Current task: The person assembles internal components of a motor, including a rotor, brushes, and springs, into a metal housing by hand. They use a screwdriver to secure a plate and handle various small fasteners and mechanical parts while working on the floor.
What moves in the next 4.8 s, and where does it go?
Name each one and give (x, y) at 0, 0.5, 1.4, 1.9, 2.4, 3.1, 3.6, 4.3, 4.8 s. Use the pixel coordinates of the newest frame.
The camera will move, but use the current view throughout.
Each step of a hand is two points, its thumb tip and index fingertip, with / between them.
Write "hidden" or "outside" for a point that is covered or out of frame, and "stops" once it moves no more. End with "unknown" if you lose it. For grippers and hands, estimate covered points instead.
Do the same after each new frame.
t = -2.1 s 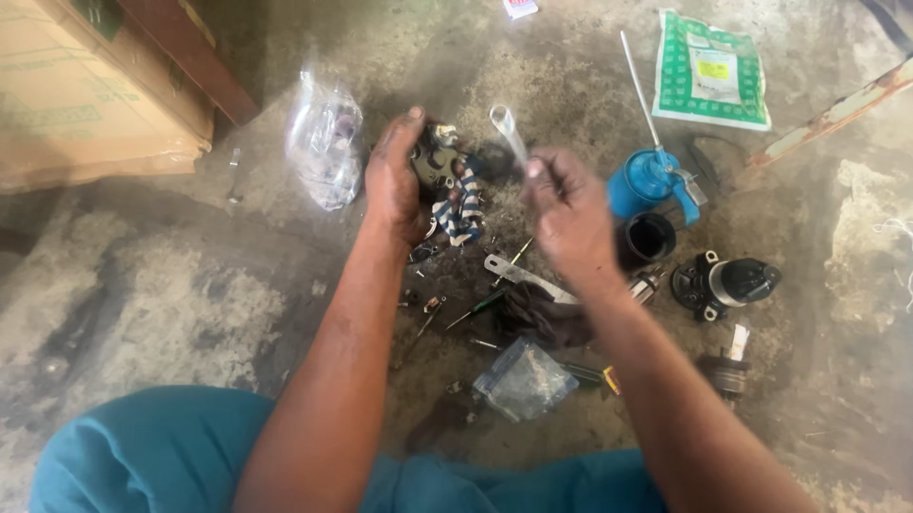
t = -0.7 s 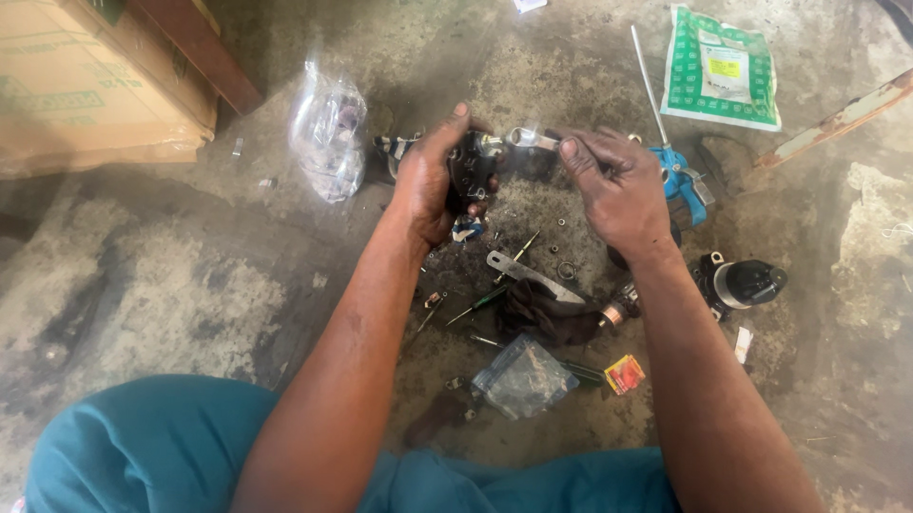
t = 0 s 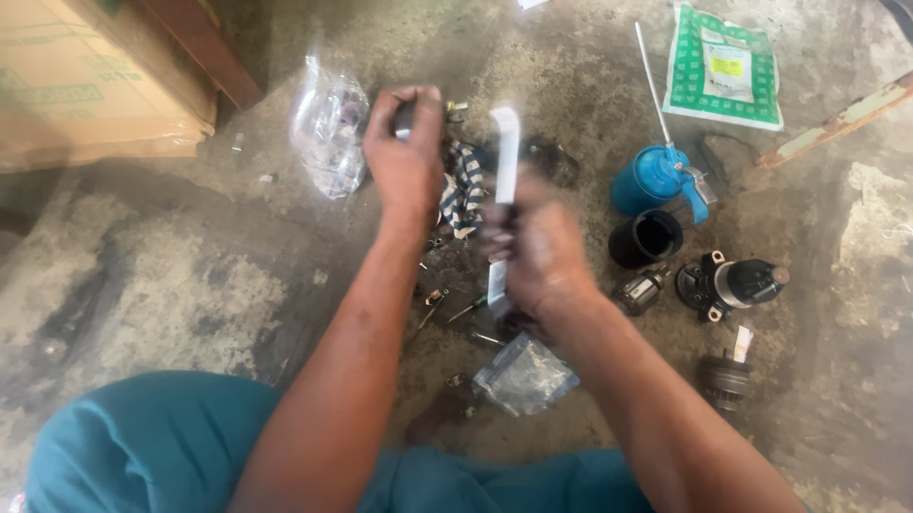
silver ring wrench: (504, 207) (561, 179) (569, 173) (550, 186) (585, 164) (573, 172) (566, 187) (528, 211) (532, 227)
round black metal motor end housing: (422, 125) (476, 186) (478, 177) (475, 157) (473, 170) (476, 170) (476, 168) (463, 143) (465, 147)
left hand: (433, 89)/(431, 94) (493, 140)/(506, 154) (498, 137)/(503, 150) (474, 123)/(468, 124) (490, 122)/(495, 129) (497, 127)/(493, 130) (495, 134)/(488, 127) (489, 116)/(480, 108) (496, 123)/(488, 119)
right hand: (513, 174)/(498, 189) (546, 175)/(549, 174) (546, 165)/(554, 178) (526, 160)/(518, 193) (549, 153)/(550, 178) (543, 165)/(536, 138) (538, 172)/(531, 145) (519, 179)/(524, 140) (522, 187)/(507, 178)

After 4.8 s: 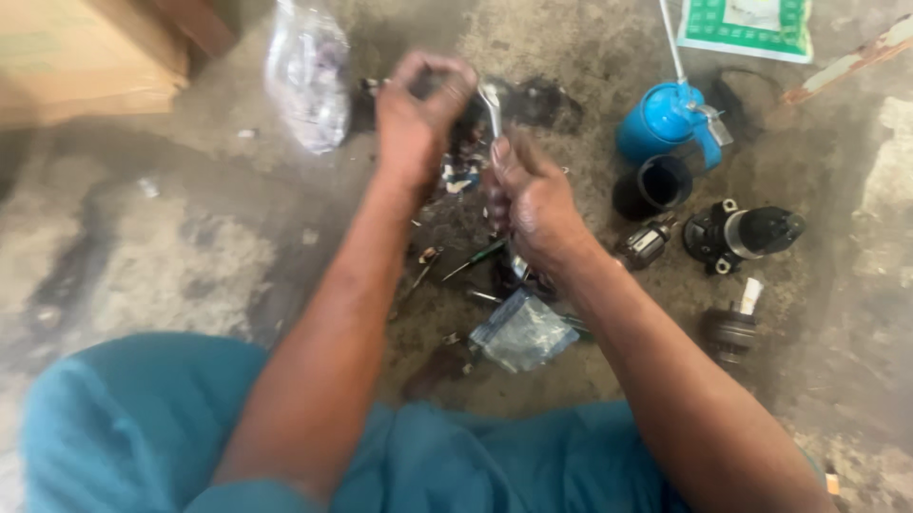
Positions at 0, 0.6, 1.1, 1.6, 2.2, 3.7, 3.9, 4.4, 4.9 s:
silver ring wrench: (502, 171) (574, 214) (546, 208) stops
round black metal motor end housing: (442, 100) (409, 83) (383, 54) (402, 70) (381, 52) (446, 90) (484, 113) (500, 127) (530, 112)
dark rag: (536, 282) (536, 282) (528, 260) (632, 146) (555, 161) stops
round brush holder plate: (456, 355) (456, 355) (456, 355) (456, 355) (456, 355) (509, 255) (581, 152) (594, 114) (632, 97)
left hand: (473, 72)/(465, 68) (452, 78)/(418, 48) (384, 31)/(379, 25) (393, 58)/(400, 47) (356, 38)/(364, 27) (416, 48)/(442, 42) (457, 69)/(482, 68) (478, 103)/(504, 85) (518, 87)/(536, 45)
right hand: (504, 143)/(489, 135) (568, 205)/(573, 188) (537, 278)/(534, 250) (712, 110)/(695, 76) (806, 191)/(805, 179) (528, 290)/(493, 232) (567, 142)/(567, 134) (537, 132)/(542, 120) (601, 107)/(609, 92)

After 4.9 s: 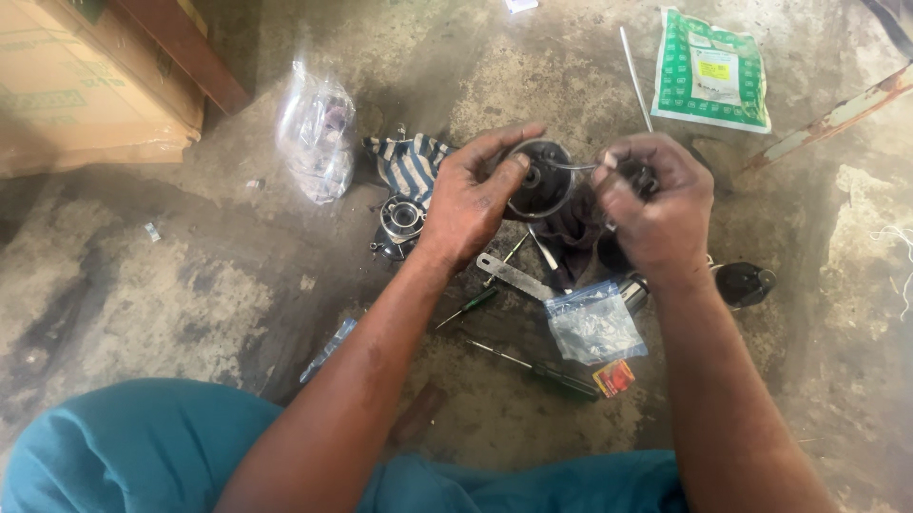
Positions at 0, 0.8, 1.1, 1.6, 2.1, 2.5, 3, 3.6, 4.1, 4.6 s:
round black metal motor end housing: (536, 180) (544, 199) (541, 192) (527, 191) (507, 179) (511, 175) (523, 181) (520, 173) (523, 178) (528, 180)
round brush holder plate: (632, 182) (625, 189) (626, 185) (610, 198) (577, 183) (561, 173) (538, 165) (573, 157) (560, 176) (536, 174)
left hand: (526, 158)/(542, 122) (559, 189)/(563, 151) (552, 181)/(556, 142) (534, 175)/(538, 146) (494, 156)/(504, 140) (480, 162)/(509, 133) (504, 160)/(524, 132) (497, 157)/(523, 126) (496, 163)/(528, 131) (497, 164)/(530, 134)
right hand: (602, 175)/(609, 163) (618, 167)/(628, 159) (620, 165)/(630, 154) (604, 156)/(622, 151) (604, 173)/(599, 152) (594, 166)/(595, 146) (556, 193)/(569, 151) (591, 163)/(599, 136) (564, 175)/(575, 144) (554, 185)/(570, 158)

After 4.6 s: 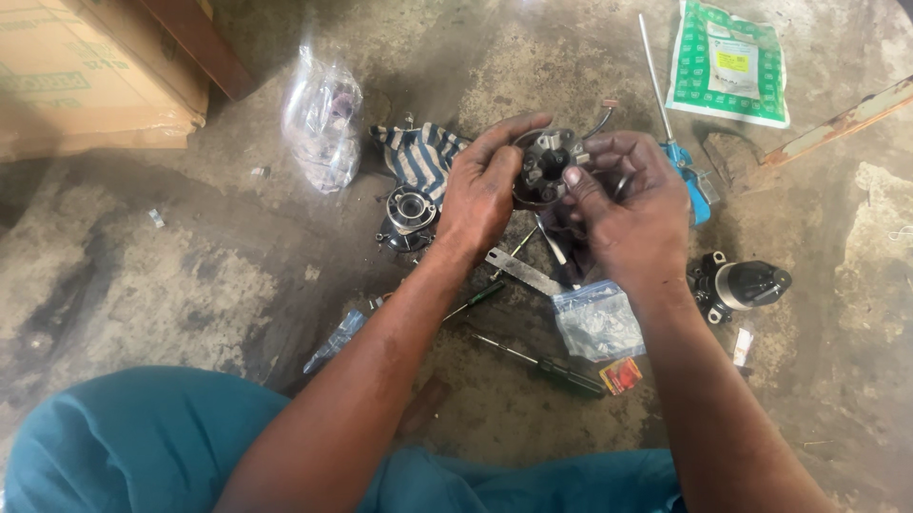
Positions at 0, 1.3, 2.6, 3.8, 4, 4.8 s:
round black metal motor end housing: (541, 171) (539, 168) (529, 153) (542, 148) (542, 147) (551, 219)
round brush holder plate: (552, 164) (548, 166) (529, 154) (543, 149) (543, 149) (550, 216)
left hand: (509, 153)/(544, 122) (542, 150)/(562, 128) (530, 148)/(533, 110) (531, 146)/(544, 94) (530, 146)/(541, 95) (400, 223)/(410, 209)
right hand: (568, 176)/(585, 148) (573, 164)/(580, 152) (542, 198)/(547, 160) (545, 196)/(560, 154) (546, 199)/(561, 156) (532, 243)/(559, 179)

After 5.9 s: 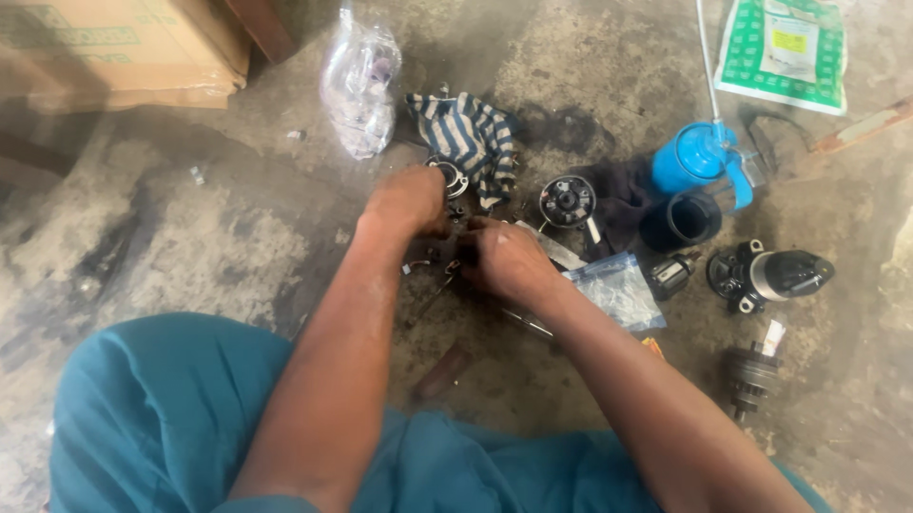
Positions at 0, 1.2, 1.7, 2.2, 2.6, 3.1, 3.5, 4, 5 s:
small metal spring: hidden (510, 163) (515, 155) (519, 142) (523, 139) (532, 139) (531, 136) (539, 136) (556, 136)
left hand: (437, 224)/(430, 202) (506, 160)/(509, 152) (504, 160)/(507, 151) (513, 150)/(507, 132) (513, 145)/(503, 132) (518, 140)/(508, 133) (520, 138)/(511, 128) (520, 135)/(522, 117) (552, 143)/(546, 131)
right hand: (465, 269)/(459, 241) (513, 177)/(517, 168) (521, 164)/(520, 156) (528, 157)/(532, 140) (531, 153)/(535, 138) (541, 146)/(539, 137) (540, 144)/(542, 134) (545, 143)/(537, 124) (574, 131)/(577, 120)

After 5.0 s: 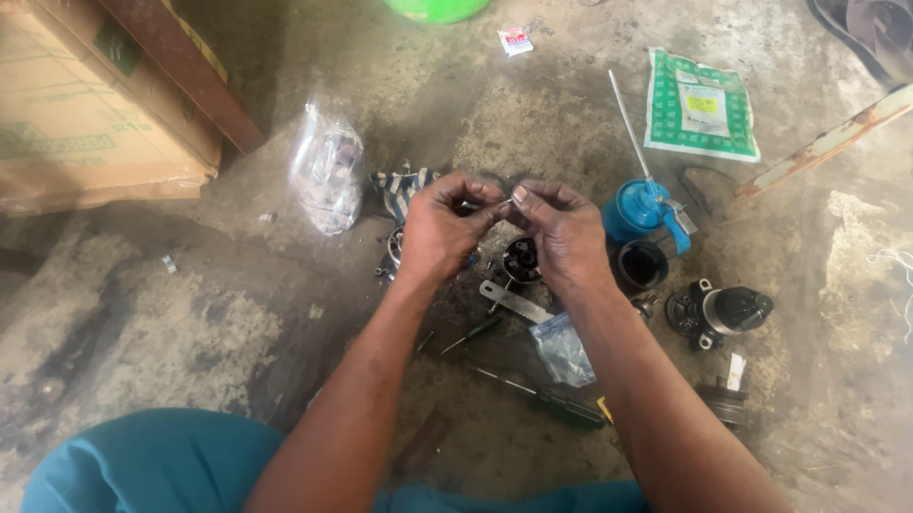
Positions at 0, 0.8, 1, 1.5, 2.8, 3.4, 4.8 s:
round black metal motor end housing: (524, 259) (524, 259) (524, 259) (524, 259) (524, 259) (524, 259) (485, 179)
round brush holder plate: (524, 258) (524, 258) (524, 258) (524, 258) (524, 258) (524, 258) (486, 177)
left hand: (504, 207)/(498, 197) (499, 204)/(489, 191) (499, 200)/(487, 189) (496, 203)/(492, 199) (502, 204)/(505, 196) (496, 195)/(501, 188) (477, 191)/(464, 160)
right hand: (522, 195)/(524, 185) (518, 196)/(523, 188) (517, 198)/(523, 190) (514, 204)/(518, 196) (527, 221)/(523, 205) (513, 212)/(512, 201) (523, 185)/(518, 180)

